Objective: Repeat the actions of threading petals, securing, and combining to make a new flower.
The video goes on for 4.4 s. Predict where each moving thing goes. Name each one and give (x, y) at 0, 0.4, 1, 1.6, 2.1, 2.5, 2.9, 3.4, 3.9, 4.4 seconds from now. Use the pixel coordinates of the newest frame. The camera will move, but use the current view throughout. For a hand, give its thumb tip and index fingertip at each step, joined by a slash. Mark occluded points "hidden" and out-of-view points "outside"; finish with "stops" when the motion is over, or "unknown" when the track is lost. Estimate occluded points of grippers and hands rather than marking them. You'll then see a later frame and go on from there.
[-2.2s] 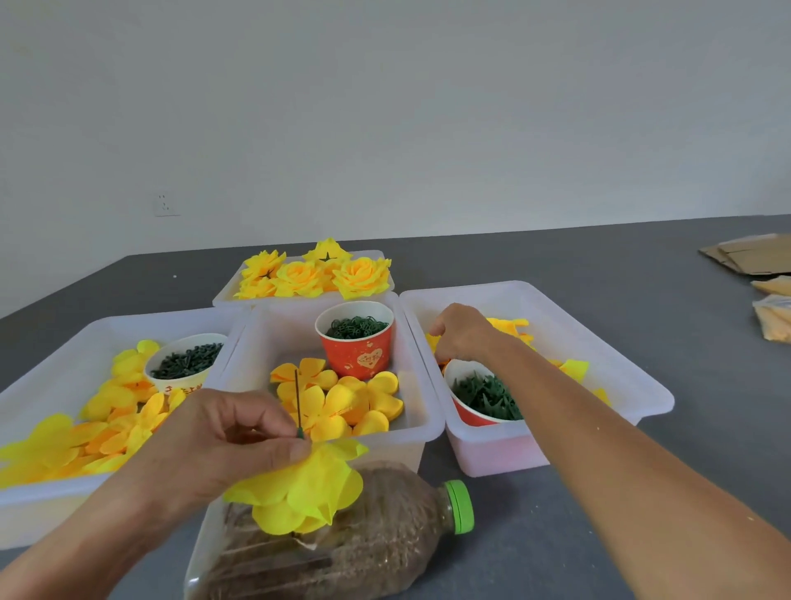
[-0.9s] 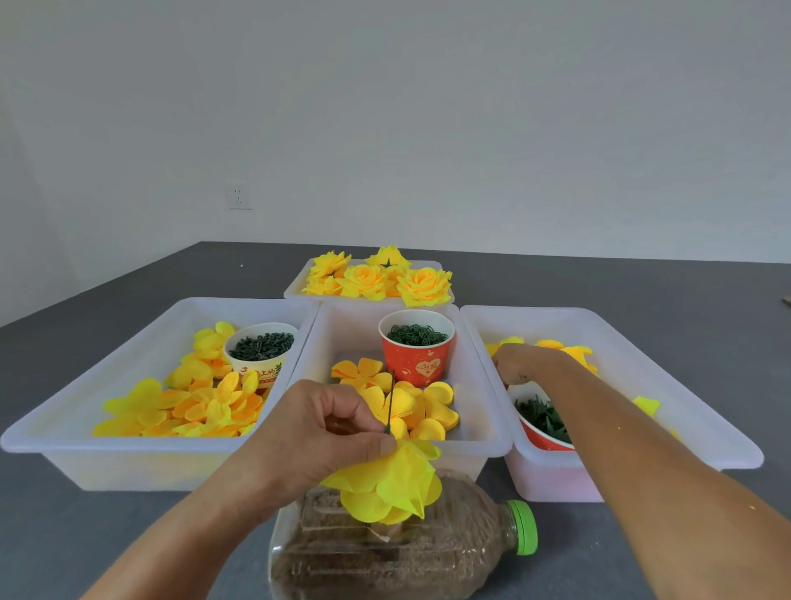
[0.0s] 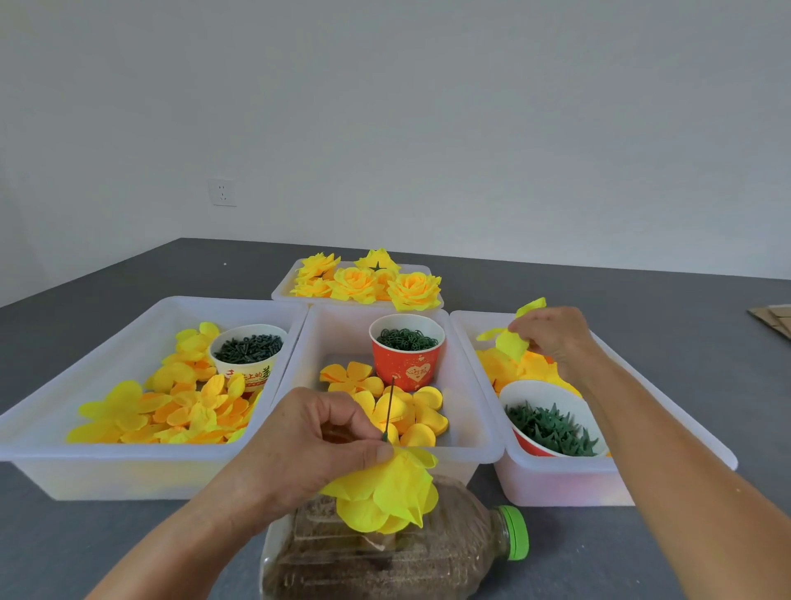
yellow fabric petal layer: (512, 332) (507, 300) (385, 319) (378, 315) (392, 337) (393, 349) (387, 366) (391, 384) (392, 396) (398, 393)
left hand: (394, 453)/(382, 459) (383, 458)/(387, 452) (389, 332)/(391, 327) (360, 311)/(351, 318) (375, 339)/(377, 337) (375, 353)/(375, 348) (371, 366)/(370, 357) (371, 377)/(368, 369) (370, 384)/(383, 367) (373, 376)/(384, 362)
right hand: (513, 330)/(512, 328) (514, 317)/(516, 313) (411, 345)/(396, 346) (384, 324)/(379, 305) (403, 347)/(396, 326) (401, 363)/(392, 338) (396, 377)/(389, 370) (392, 389)/(389, 368) (431, 374)/(405, 379) (416, 396)/(402, 385)

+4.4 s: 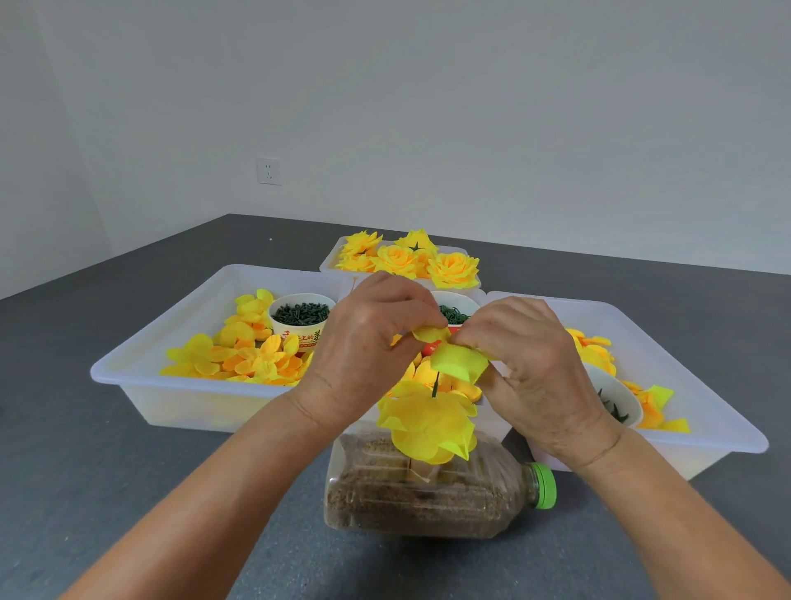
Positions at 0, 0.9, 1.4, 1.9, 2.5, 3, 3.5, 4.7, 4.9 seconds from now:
yellow fabric petal layer: (450, 349) (450, 325) (448, 325) (447, 327) (448, 328) (440, 352) (445, 329) (444, 329) (440, 344)
left hand: (428, 333)/(440, 321) (438, 326)/(443, 317) (444, 334)/(437, 329) (442, 335)/(439, 327) (439, 329)/(437, 322) (425, 346)/(430, 334) (430, 336)/(414, 299) (448, 351)/(448, 363) (447, 347)/(447, 362)
right hand: (464, 354)/(454, 343) (446, 337)/(448, 334) (443, 335)/(452, 333) (444, 340)/(457, 340) (447, 334)/(446, 326) (464, 333)/(457, 339) (449, 343)/(456, 335) (449, 347)/(440, 334) (459, 342)/(445, 330)

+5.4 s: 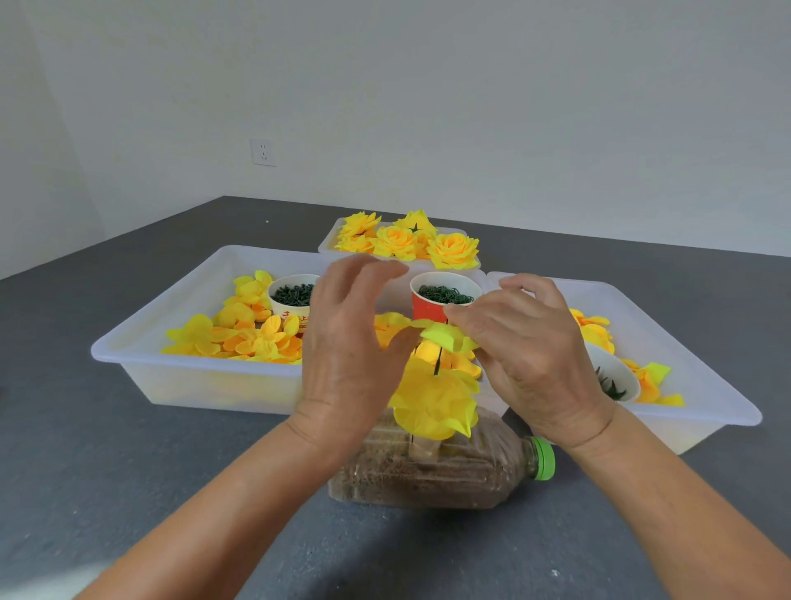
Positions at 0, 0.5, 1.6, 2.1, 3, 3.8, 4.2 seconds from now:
yellow fabric petal layer: (442, 335) (435, 367) (432, 377) (435, 387) (433, 395) stops
left hand: (413, 334)/(405, 278) (406, 332)/(426, 335) (411, 365)/(420, 372) (448, 364)/(429, 374) (445, 372)/(438, 378) (451, 375)/(438, 378) (452, 375)/(442, 378)
right hand: (481, 310)/(462, 300) (475, 332)/(462, 347) (463, 372)/(444, 375) (432, 372)/(438, 377) (436, 383)/(436, 374) (445, 379)/(448, 377) (509, 321)/(514, 320)

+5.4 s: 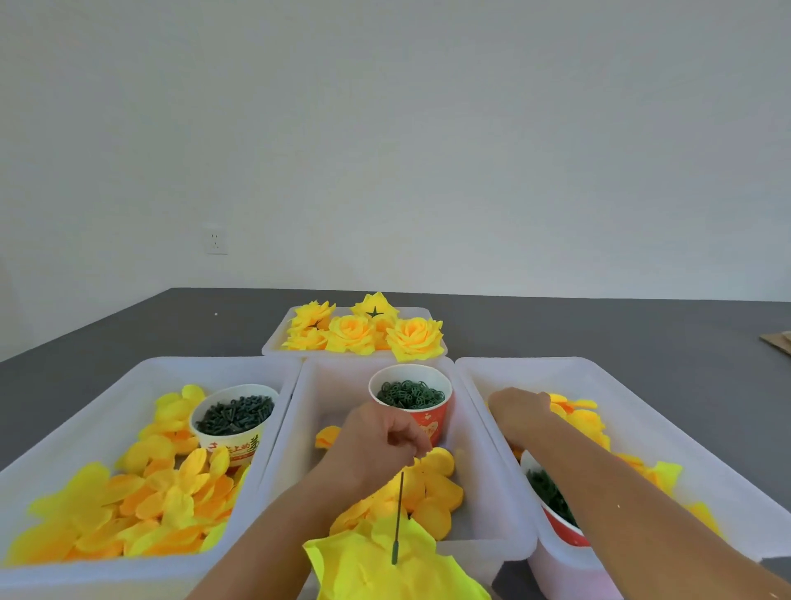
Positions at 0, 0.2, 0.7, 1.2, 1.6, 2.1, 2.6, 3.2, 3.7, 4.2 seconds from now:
yellow fabric petal layer: hidden hidden (524, 372) (436, 387) (386, 367) (410, 383) (396, 361) (409, 425) (400, 439) (405, 467)
left hand: (397, 452)/(429, 456) (395, 453)/(424, 455) (392, 447)/(420, 451) (405, 364)/(419, 369) (343, 345)/(362, 351) (373, 407)/(370, 378) (376, 365)/(383, 368) (394, 434)/(395, 412) (397, 440)/(402, 427) (406, 467)/(400, 474)
right hand: (495, 416)/(495, 416) (503, 409)/(504, 415) (526, 352)/(535, 364) (441, 346)/(416, 353) (414, 369)/(393, 363) (431, 387)/(437, 388) (435, 389)/(434, 371) (424, 429)/(414, 372) (397, 449)/(396, 398) (397, 466)/(391, 432)

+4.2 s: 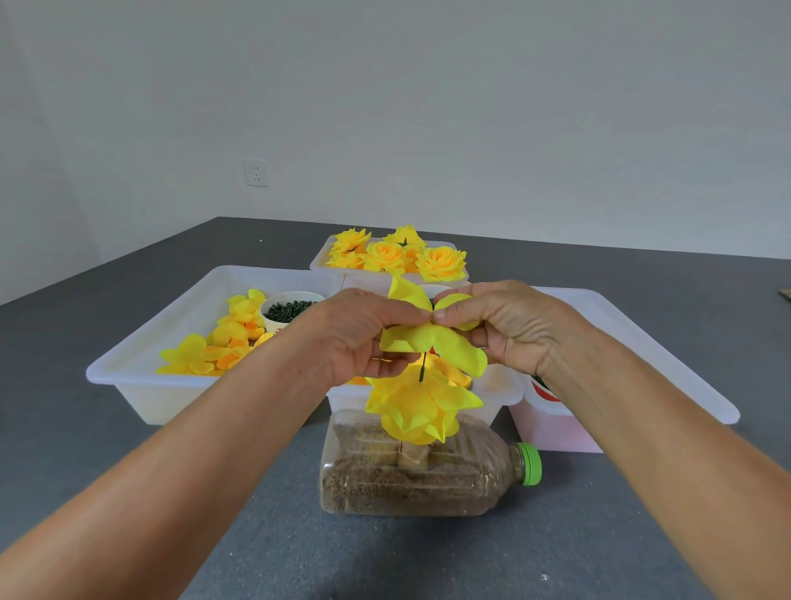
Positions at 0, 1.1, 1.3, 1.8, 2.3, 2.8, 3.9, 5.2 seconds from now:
yellow fabric petal layer: (433, 323) (429, 326) (432, 329) (428, 338) (425, 351) (424, 368) (421, 385) (420, 406)
left hand: (434, 321)/(430, 324) (431, 327)/(430, 328) (433, 328)/(430, 330) (425, 337)/(425, 336) (421, 343)/(423, 335) (421, 361)/(422, 341) (422, 382)/(418, 359) (430, 384)/(412, 395)
right hand: (427, 323)/(424, 302) (426, 326)/(415, 304) (428, 334)/(422, 317) (428, 341)/(422, 326) (427, 354)/(420, 336) (426, 373)/(420, 345) (422, 394)/(420, 359) (415, 385)/(416, 380)

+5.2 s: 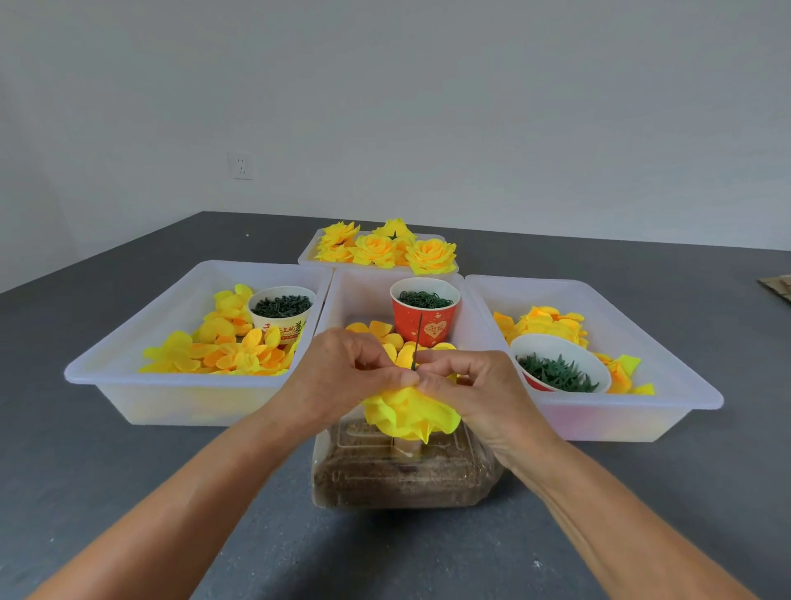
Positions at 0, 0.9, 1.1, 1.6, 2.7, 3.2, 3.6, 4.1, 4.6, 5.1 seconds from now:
yellow fabric petal layer: (413, 398) (419, 389) (420, 390) (420, 390) (419, 384) stops
green star-shaped plastic sepal: hidden hidden hidden hidden (478, 289) (431, 291) (424, 311) (423, 316) (420, 342) (413, 363)
left hand: (422, 377)/(405, 387) (418, 377)/(416, 373) (419, 377)/(418, 373) (419, 378)/(417, 377) (417, 361)/(421, 356) (428, 286)/(422, 292) (424, 304)/(413, 311) (424, 311)/(422, 318) (420, 333)/(414, 344) (411, 350)/(397, 350)
right hand: (407, 378)/(408, 373) (539, 372)/(552, 372) (541, 363)/(550, 365) (550, 373)/(541, 366) (480, 283)/(484, 274) (432, 282)/(429, 271) (420, 310)/(422, 296) (420, 314)/(414, 305) (415, 337)/(410, 327) (407, 363)/(410, 349)

